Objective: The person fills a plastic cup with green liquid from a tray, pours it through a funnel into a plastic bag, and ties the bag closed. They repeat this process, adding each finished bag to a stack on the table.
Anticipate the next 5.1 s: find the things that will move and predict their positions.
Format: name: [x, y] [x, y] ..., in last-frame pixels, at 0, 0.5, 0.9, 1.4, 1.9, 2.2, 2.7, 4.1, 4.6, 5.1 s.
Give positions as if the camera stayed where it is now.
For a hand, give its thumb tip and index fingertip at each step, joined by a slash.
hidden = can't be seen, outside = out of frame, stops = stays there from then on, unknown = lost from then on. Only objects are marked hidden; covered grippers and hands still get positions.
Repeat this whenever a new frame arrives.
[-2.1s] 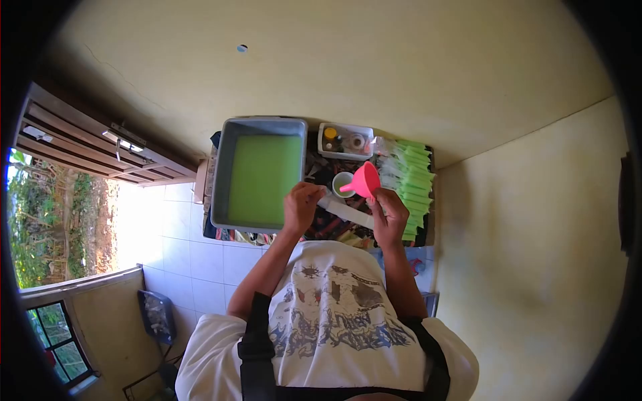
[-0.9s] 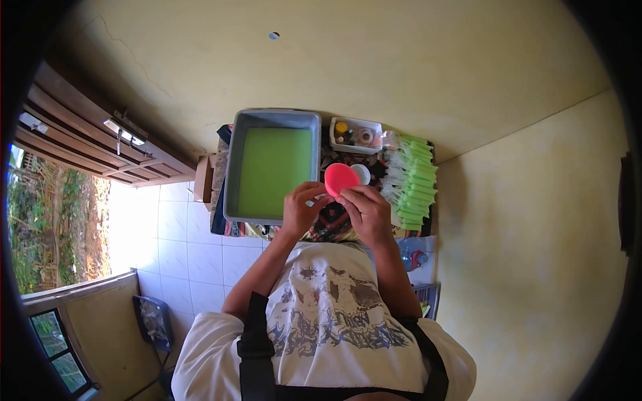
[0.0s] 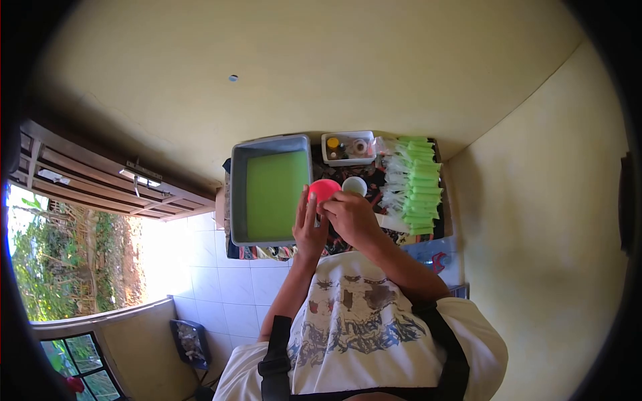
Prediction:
pink plastic funnel: [324, 192] [291, 201] [262, 213] [232, 216] [228, 215] [238, 207] [218, 223] [287, 196] [299, 192] [301, 182]
white plastic cup: [354, 187] [354, 187] [322, 177] [290, 186] [264, 198] [280, 180] [286, 199] [298, 176] [304, 169] [313, 159]
left hand: [319, 208]/[313, 189] [301, 214]/[283, 201] [271, 225]/[256, 213] [241, 229]/[225, 217] [237, 226]/[219, 213] [247, 219]/[228, 206] [229, 233]/[208, 223] [293, 210]/[277, 188] [304, 204]/[285, 178] [307, 196]/[285, 167]
right hand: [324, 213]/[324, 206] [355, 203]/[370, 176] [319, 190]/[334, 159] [284, 196]/[277, 189] [268, 212]/[268, 181] [282, 195]/[283, 163] [290, 195]/[280, 188] [314, 188]/[292, 159] [323, 178]/[298, 152] [328, 173]/[312, 139]

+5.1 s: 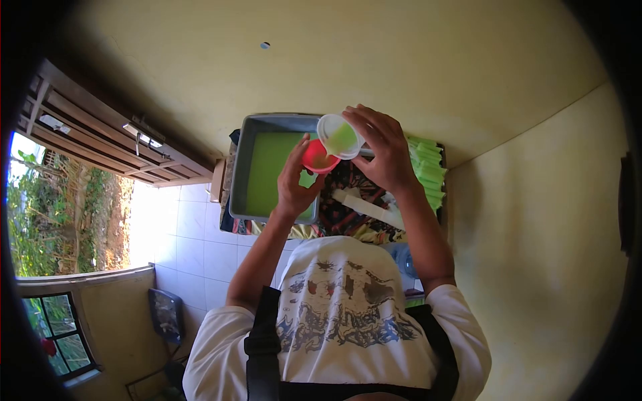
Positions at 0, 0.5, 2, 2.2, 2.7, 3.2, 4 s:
pink plastic funnel: [320, 157] [324, 151] [351, 157] [377, 157] [365, 175] stops
white plastic cup: [340, 135] [353, 131] [363, 177] stops
narrow clear plastic bag: hidden hidden [339, 180] [345, 186] [352, 185] [362, 200] [361, 201]
left hand: [322, 174]/[307, 140] [326, 167]/[311, 132] [348, 178]/[329, 144] [340, 175]/[326, 150] [352, 172]/[351, 163] [363, 167]/[360, 161] [347, 190]/[348, 187]
right hand: [351, 152]/[346, 114] [366, 147]/[358, 111] [350, 172]/[373, 130] [371, 168]/[393, 139] [348, 198]/[351, 178] [360, 198]/[359, 195] [358, 195]/[361, 194]

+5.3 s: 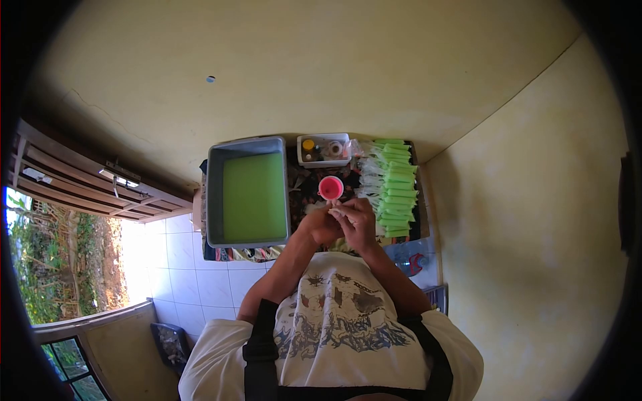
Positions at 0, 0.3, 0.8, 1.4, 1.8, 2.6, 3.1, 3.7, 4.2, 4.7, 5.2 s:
narrow clear plastic bag: [334, 208] [337, 206] [323, 204] [325, 201] [338, 187] [352, 219] [338, 203] [320, 202] [314, 202] [302, 202] [293, 198]
left hand: [333, 204]/[344, 201] [328, 204]/[332, 205] [326, 205]/[344, 208] [321, 206]/[328, 207] [335, 210]/[334, 208] [340, 209]/[339, 204] [336, 203]/[331, 198] [316, 199]/[317, 197] [307, 192]/[311, 196] [298, 195]/[300, 198] [288, 196]/[288, 197]
right hand: [335, 212]/[333, 205] [341, 222]/[338, 217] [343, 211]/[340, 206] [352, 226]/[348, 223] [347, 196]/[345, 188] [344, 210]/[340, 203] [339, 203]/[341, 196] [324, 199]/[325, 192] [318, 196]/[319, 191] [306, 196]/[306, 196] [295, 197]/[295, 194]

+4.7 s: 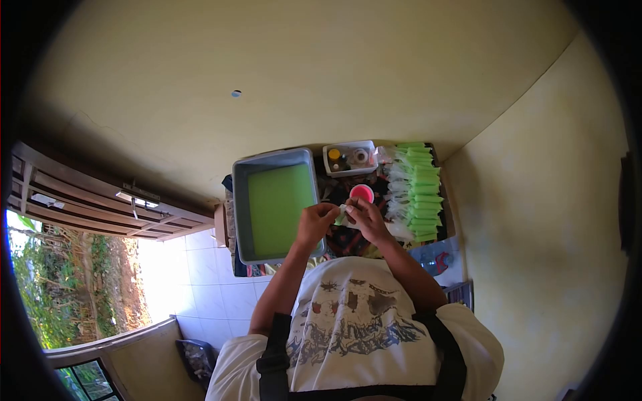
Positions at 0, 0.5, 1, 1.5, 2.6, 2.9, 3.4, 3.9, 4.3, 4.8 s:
narrow clear plastic bag: [341, 215] [331, 211] [341, 215] [378, 223] hidden hidden hidden hidden hidden hidden
narrow clear plastic bag: hidden hidden hidden hidden hidden [356, 219] [355, 221] [360, 228] [359, 233] [351, 222]
left hand: [336, 208]/[337, 210] [325, 209]/[324, 209] [336, 216]/[337, 211] [372, 213]/[373, 210] [358, 219]/[360, 213] [339, 223]/[341, 217] [321, 228]/[324, 223] [349, 212]/[355, 218] [350, 210]/[350, 210] [346, 222]/[344, 223]
right hand: [345, 209]/[345, 207] [334, 210]/[334, 207] [343, 208]/[340, 207] [380, 205]/[376, 201] [401, 216]/[398, 206] [357, 229]/[356, 219] [354, 223]/[356, 221] [359, 236]/[361, 233] [362, 242]/[366, 229] [359, 218]/[355, 209]

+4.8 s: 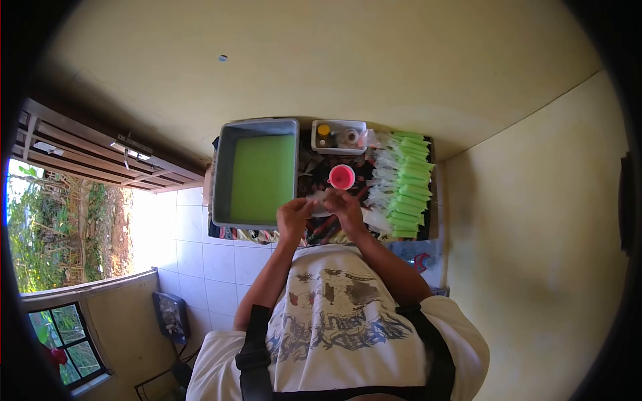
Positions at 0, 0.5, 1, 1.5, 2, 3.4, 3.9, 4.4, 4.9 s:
pink plastic funnel: [342, 177] [342, 178] [356, 178] [321, 181] [288, 173] [207, 202] [200, 204] [234, 183] [290, 164]
white plastic cup: [342, 178] [342, 178] [342, 178] [342, 178] [342, 178] [265, 160] [249, 198] [273, 164] [305, 146]
narrow clear plastic bag: [320, 202] [310, 216] [315, 205] [304, 205] [276, 195] hidden hidden hidden [284, 194]
left hand: [314, 200]/[313, 201] [313, 208]/[308, 205] [317, 204]/[315, 198] [310, 203]/[307, 195] [291, 194]/[261, 164] [216, 215]/[203, 204] [212, 215]/[197, 204] [240, 199]/[229, 185] [287, 180]/[287, 169]
right hand: [329, 198]/[328, 189] [339, 190]/[342, 184] [365, 195]/[367, 188] [326, 200]/[327, 192] [279, 192]/[279, 185] [269, 163]/[258, 146] [257, 205]/[241, 183] [269, 184]/[288, 134] [314, 167]/[302, 115]

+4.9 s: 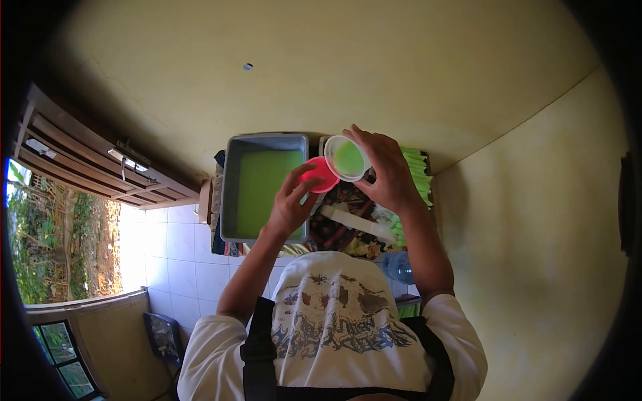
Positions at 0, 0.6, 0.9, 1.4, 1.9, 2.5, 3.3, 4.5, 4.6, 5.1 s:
pink plastic funnel: [320, 175] [325, 171] [326, 171] [325, 170] [325, 170] [325, 169] [327, 177] [356, 186] stops
white plastic cup: [347, 157] [347, 152] [346, 152] [346, 151] [347, 149] [357, 145] [356, 188] stops
narrow clear plastic bag: [316, 204] [325, 200] [327, 196] [323, 196] [323, 195] [324, 195] [326, 201] [340, 206] [340, 206] [354, 205]
left hand: [317, 191]/[321, 179] [327, 183]/[331, 172] [327, 184]/[330, 173] [323, 183]/[326, 174] [321, 182]/[326, 174] [322, 182]/[327, 174] [323, 192]/[327, 181] [333, 197]/[330, 183] [336, 203]/[336, 187] [352, 209]/[353, 198]
right hand: [351, 177]/[352, 128] [356, 169]/[345, 125] [357, 169]/[344, 124] [357, 169]/[345, 124] [359, 166]/[347, 126] [356, 167]/[371, 117] [341, 199]/[360, 156] [341, 198]/[341, 194] [346, 197]/[345, 194] [360, 199]/[356, 195]

